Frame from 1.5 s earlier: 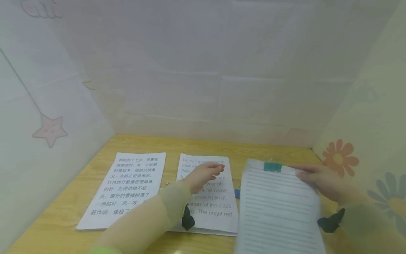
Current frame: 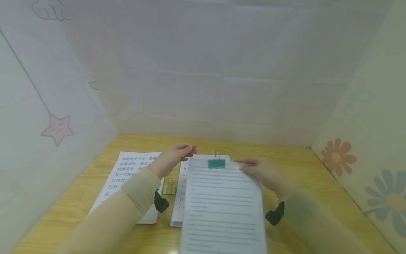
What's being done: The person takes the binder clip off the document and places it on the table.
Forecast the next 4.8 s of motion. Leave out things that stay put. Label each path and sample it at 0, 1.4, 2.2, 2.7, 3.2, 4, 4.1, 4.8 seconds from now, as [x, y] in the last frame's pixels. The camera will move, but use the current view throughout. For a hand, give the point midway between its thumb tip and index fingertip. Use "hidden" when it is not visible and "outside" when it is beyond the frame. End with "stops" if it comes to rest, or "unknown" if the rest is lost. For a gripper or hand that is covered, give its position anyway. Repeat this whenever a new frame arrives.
paper stack with small dense print: [223, 206] [211, 211] [213, 212] [213, 212] [214, 214] [221, 215] [224, 215] [250, 215]
teal binder clip: [216, 163] [203, 169] [205, 170] [205, 170] [205, 166] [203, 162] [203, 162] [205, 165]
left hand: [199, 149] [211, 158] [213, 161] [213, 160] [212, 156] [211, 151] [210, 152] [212, 155]
right hand: [242, 167] [227, 171] [228, 172] [229, 173] [230, 175] [238, 177] [240, 176] [267, 175]

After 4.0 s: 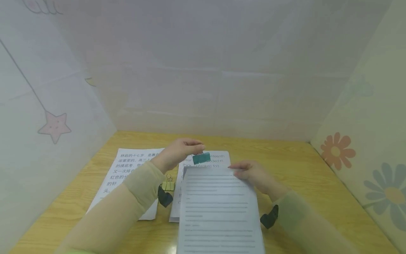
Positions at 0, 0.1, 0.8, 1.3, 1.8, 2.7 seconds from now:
paper stack with small dense print: [219, 211] [222, 211] [248, 210] [269, 208] [285, 205] [295, 195]
teal binder clip: [201, 158] [201, 159] [203, 161] [208, 168] [212, 172] [219, 176]
left hand: [209, 148] [208, 148] [210, 152] [217, 160] [220, 163] [227, 167]
right hand: [236, 173] [238, 172] [265, 171] [286, 169] [302, 168] [312, 159]

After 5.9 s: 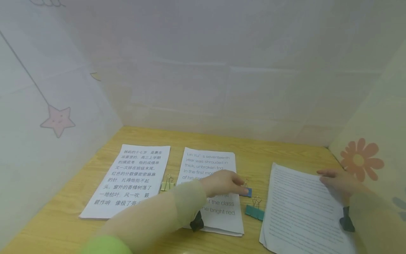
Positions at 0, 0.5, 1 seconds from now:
left hand: [251, 190] [235, 180] [228, 180]

